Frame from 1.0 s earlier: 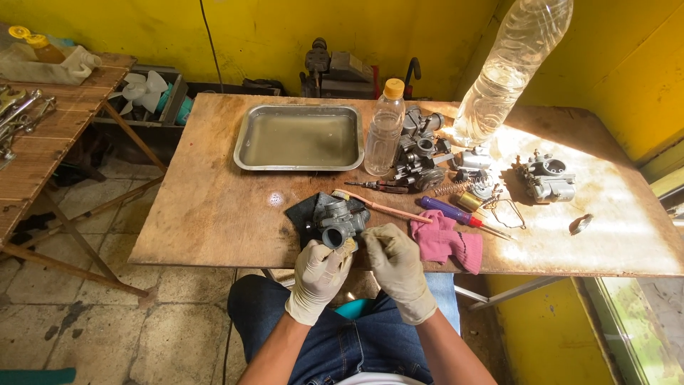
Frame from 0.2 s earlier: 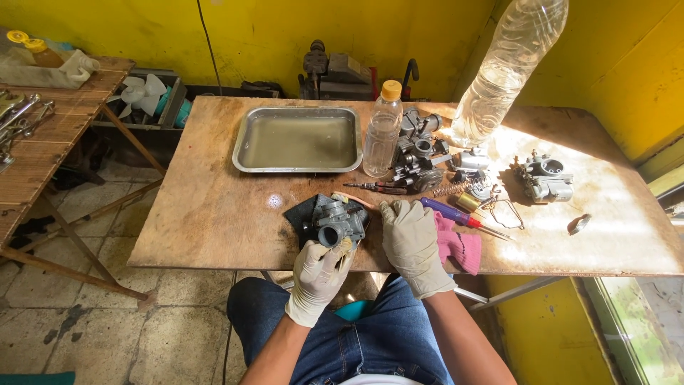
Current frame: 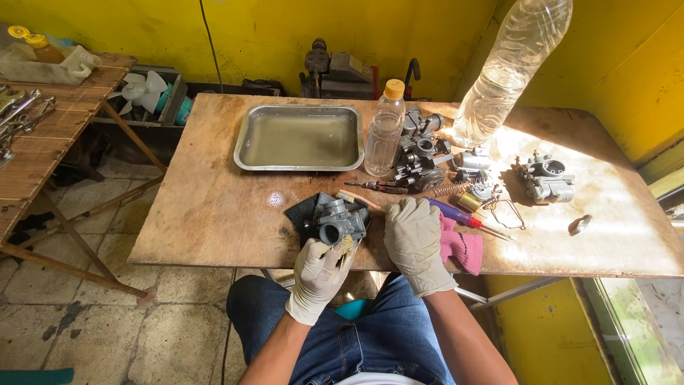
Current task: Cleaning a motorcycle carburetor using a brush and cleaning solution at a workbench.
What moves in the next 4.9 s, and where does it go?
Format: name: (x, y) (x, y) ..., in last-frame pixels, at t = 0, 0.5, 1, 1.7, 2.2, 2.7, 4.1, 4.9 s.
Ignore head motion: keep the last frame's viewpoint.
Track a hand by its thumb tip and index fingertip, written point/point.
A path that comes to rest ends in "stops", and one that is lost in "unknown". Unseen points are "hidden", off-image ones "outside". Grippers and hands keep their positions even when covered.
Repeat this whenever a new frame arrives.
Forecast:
pink toothbrush: (379, 209) (397, 219) (394, 238) (403, 235) (413, 227) (408, 230) (398, 221) (394, 229)
right hand: (396, 220)/(395, 216) (414, 229)/(408, 221) (417, 246)/(403, 238) (429, 250)/(418, 237) (444, 242)/(433, 231) (436, 236)/(434, 230) (415, 231)/(416, 231) (425, 235)/(405, 223)

